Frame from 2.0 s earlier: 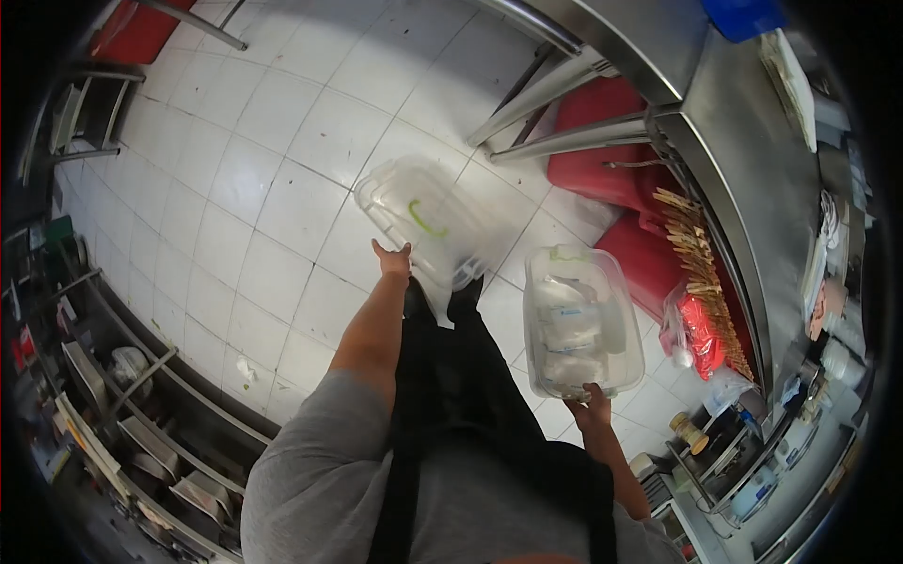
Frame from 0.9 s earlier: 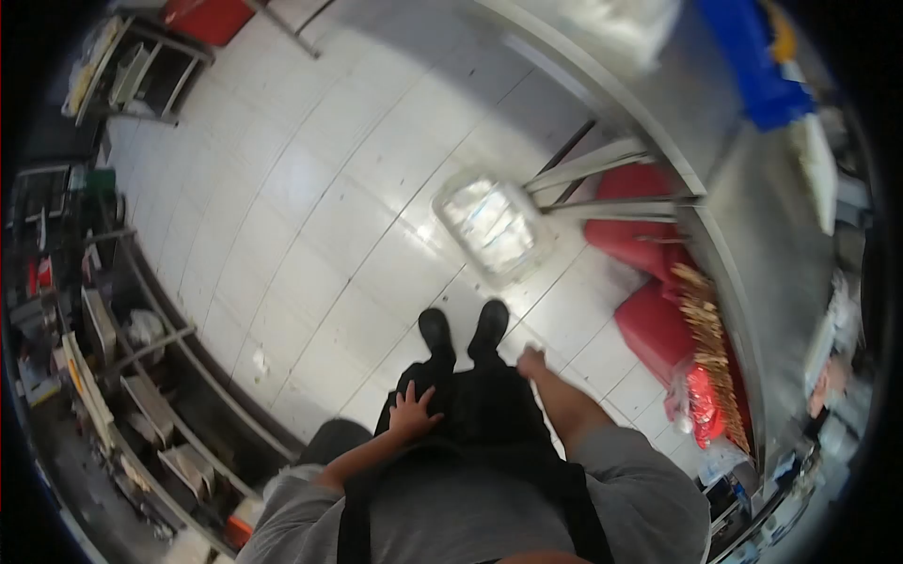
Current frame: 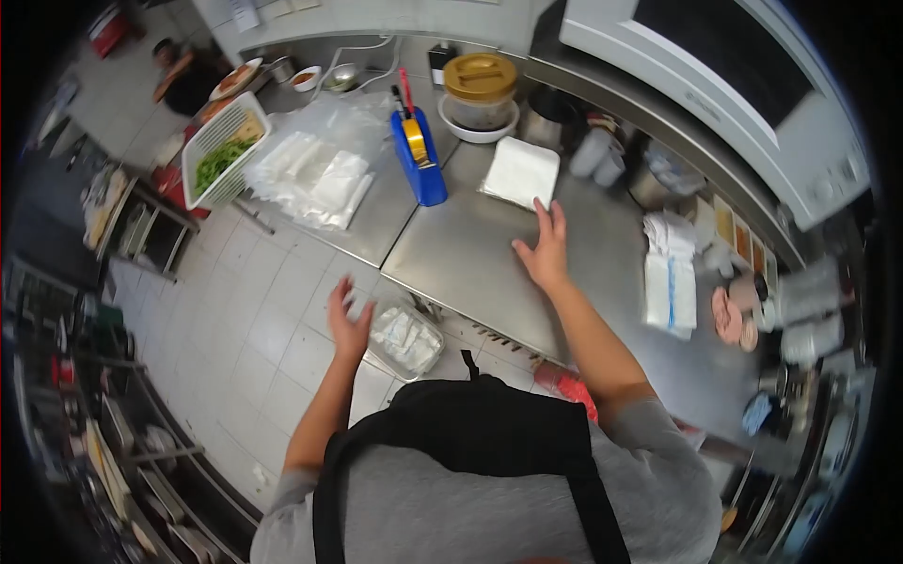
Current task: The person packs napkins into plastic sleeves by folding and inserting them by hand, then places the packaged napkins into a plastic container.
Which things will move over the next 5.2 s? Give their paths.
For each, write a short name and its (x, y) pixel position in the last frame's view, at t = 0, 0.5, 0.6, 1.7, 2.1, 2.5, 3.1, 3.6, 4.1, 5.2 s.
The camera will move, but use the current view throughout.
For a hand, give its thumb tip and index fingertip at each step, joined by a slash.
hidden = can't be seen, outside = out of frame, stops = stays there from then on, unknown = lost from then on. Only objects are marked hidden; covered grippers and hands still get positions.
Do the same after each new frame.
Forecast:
blue tape dispenser: (418, 155) (415, 141) (414, 128) stops
clear plastic sleeve with napkins: hidden hidden hidden (275, 116) (464, 184) (520, 215) (518, 254) (520, 256) (531, 257) (560, 258)
left hand: (369, 306)/(344, 280) (444, 179)/(398, 152) (432, 171)/(391, 142) (289, 113)/(278, 98) (420, 179)/(366, 132) (473, 218)/(480, 192) (454, 265)/(449, 263) (458, 236)/(453, 236) (497, 255)/(497, 245) (533, 290)/(544, 285)
right hand: (517, 243)/(534, 204) (501, 205)/(493, 173) (479, 235)/(472, 211) (455, 228)/(456, 200) (507, 186)/(501, 169) (591, 231)/(580, 218) (571, 276)/(573, 277) (567, 256)/(573, 263) (577, 251)/(584, 243) (548, 325)/(563, 304)

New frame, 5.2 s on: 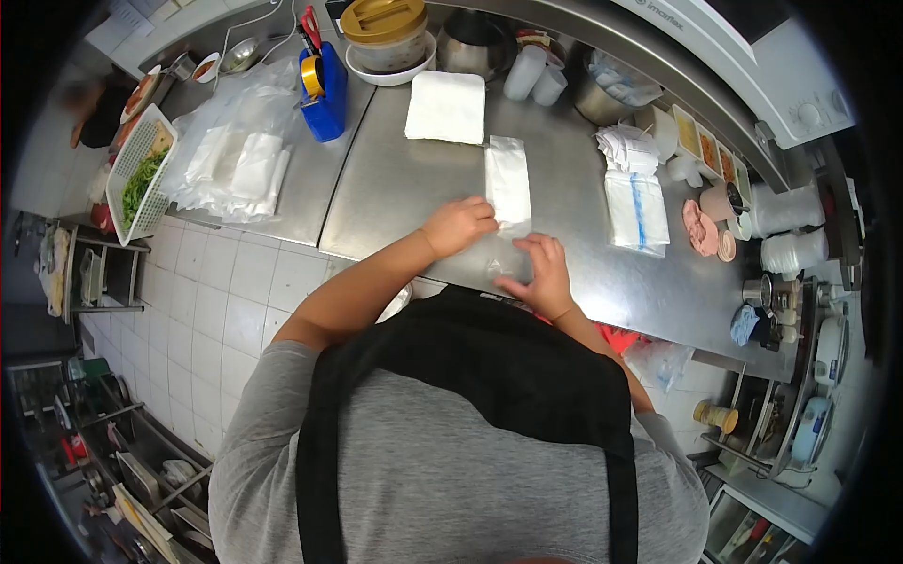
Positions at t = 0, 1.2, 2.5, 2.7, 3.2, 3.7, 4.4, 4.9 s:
left hand: (484, 233)/(495, 226) (478, 211)/(505, 206) (488, 233)/(501, 203) (487, 218)/(503, 195) (490, 216)/(499, 204) (488, 219)/(498, 206) (481, 224)/(497, 212) (467, 249)/(487, 240)
right hand: (507, 270)/(519, 245) (524, 275)/(540, 242) (514, 269)/(511, 262) (513, 270)/(510, 263) (509, 277)/(511, 272) (508, 286)/(501, 268) (535, 258)/(523, 242) (537, 258)/(523, 247)

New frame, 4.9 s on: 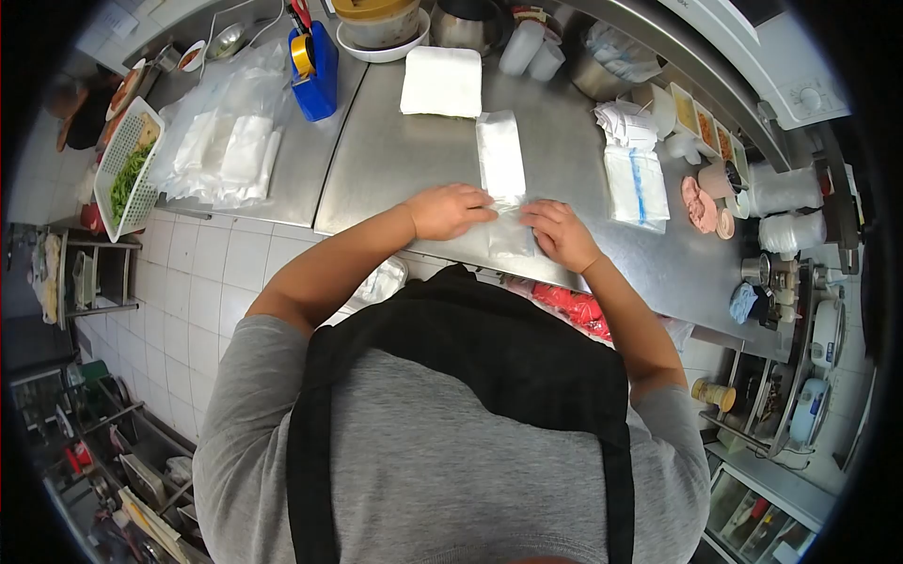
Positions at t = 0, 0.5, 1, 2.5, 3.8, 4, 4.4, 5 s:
clear plastic sleeve with napkins: (504, 172) (504, 164) (492, 159) (365, 170) (224, 197) (224, 199) (236, 200) (238, 198)
left hand: (467, 225)/(488, 215) (483, 239)/(493, 212) (497, 185)/(479, 189) (356, 178)/(346, 164) (223, 211)/(218, 215) (223, 211)/(217, 215) (234, 216)/(228, 217) (237, 215)/(231, 213)
right hand: (539, 233)/(525, 222) (537, 212)/(534, 204) (519, 178)/(525, 169) (387, 160)/(389, 140) (316, 103)/(325, 109) (307, 100)/(315, 107) (297, 87)/(295, 98) (290, 85)/(290, 92)

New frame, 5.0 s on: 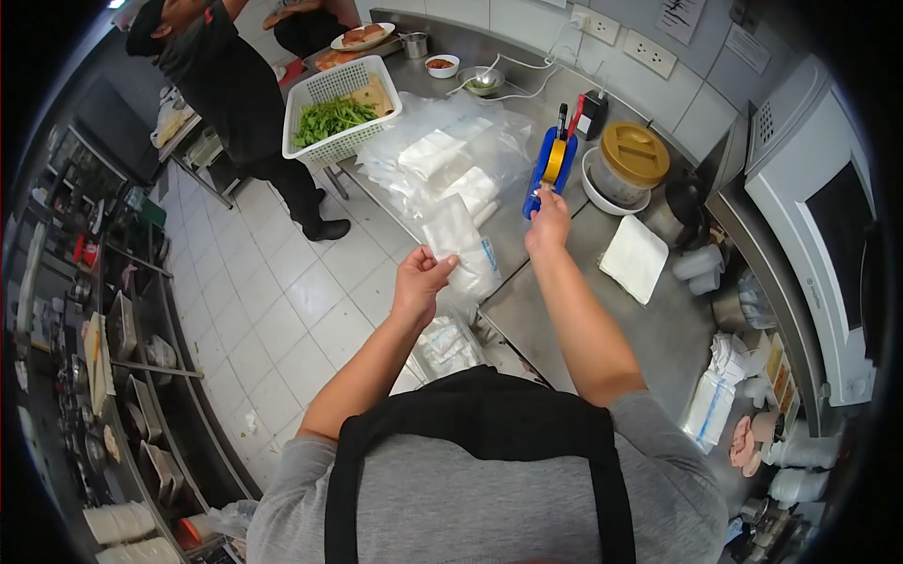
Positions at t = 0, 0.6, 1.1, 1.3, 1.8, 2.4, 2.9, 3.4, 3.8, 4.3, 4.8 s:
clear plastic sleeve with napkins: (460, 245) (451, 241) (461, 244) (475, 260) (501, 267) (557, 307) (579, 292) (572, 296) (581, 345) (681, 334) (570, 341)
left hand: (452, 258)/(445, 251) (442, 254)/(436, 245) (458, 256)/(455, 240) (472, 269)/(472, 245) (493, 285)/(490, 255) (528, 303)/(552, 273) (570, 324)/(576, 270) (564, 334)/(576, 282) (564, 372)/(586, 331) (556, 327)/(560, 274) (539, 352)/(536, 284)
right hand: (545, 185)/(540, 190) (541, 222)/(544, 228) (506, 277)/(525, 267) (505, 265)/(527, 252) (536, 287)/(541, 274) (594, 306)/(586, 292) (603, 308)/(601, 285) (585, 312)/(581, 299) (588, 356)/(613, 323) (694, 342)/(713, 327) (580, 349)/(594, 299)

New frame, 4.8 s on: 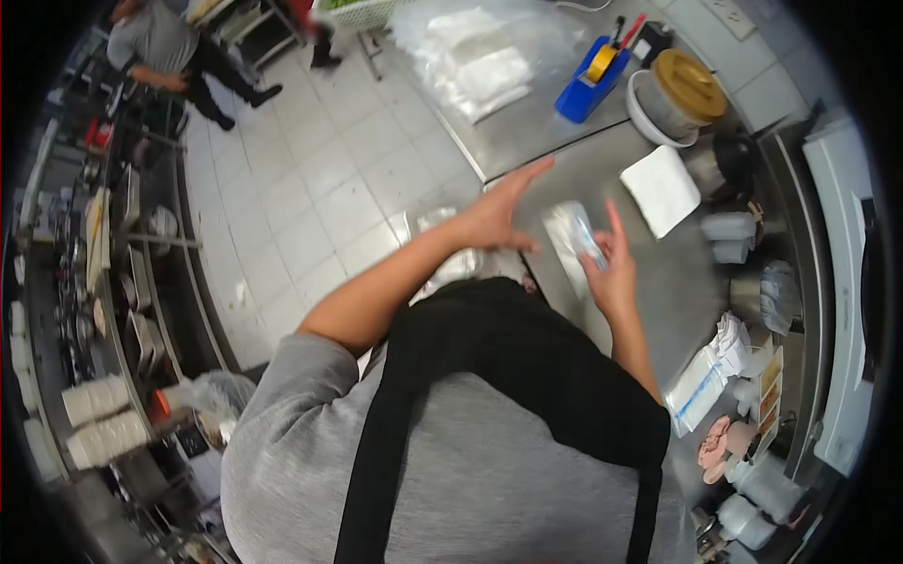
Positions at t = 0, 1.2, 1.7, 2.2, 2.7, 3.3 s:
left hand: (538, 241)/(551, 163) (396, 228)/(383, 232) (413, 222)/(407, 223) (421, 246)/(414, 237) (436, 232)/(428, 220) (431, 315)/(419, 299)
right hand: (585, 259)/(613, 207) (619, 291)/(623, 273) (698, 293)/(705, 286) (698, 298)/(702, 295) (739, 446)/(752, 465) (765, 444)/(765, 434)

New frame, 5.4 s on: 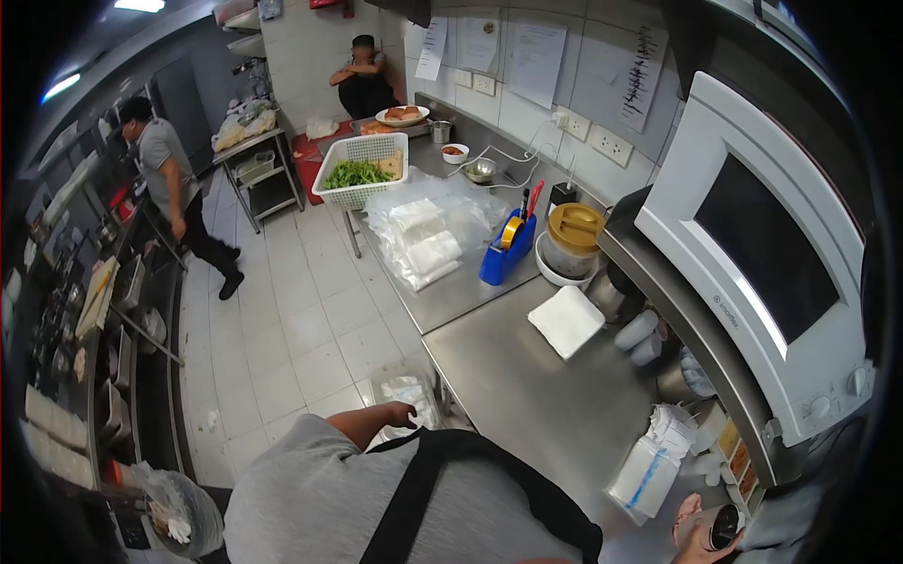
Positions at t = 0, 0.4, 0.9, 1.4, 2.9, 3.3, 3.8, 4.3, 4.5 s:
pink metal tumbler with straw: (710, 530) (669, 507) (635, 483) (604, 470) (600, 466) (589, 446) (544, 370) (479, 293) (466, 279)
left hand: (416, 431)/(414, 415) (373, 305)/(376, 305) (384, 163)/(407, 150) (528, 87)/(544, 62) (351, 337)/(333, 287) (395, 146)/(354, 122) (462, 364)/(476, 334) stops
right hand: (707, 519)/(739, 526) (652, 498)/(710, 502) (612, 478)/(685, 481) (583, 475)/(656, 459) (577, 469)/(651, 458) (560, 451)/(642, 432) (485, 383)/(597, 339) (434, 299)/(518, 221) (464, 258)/(518, 189)

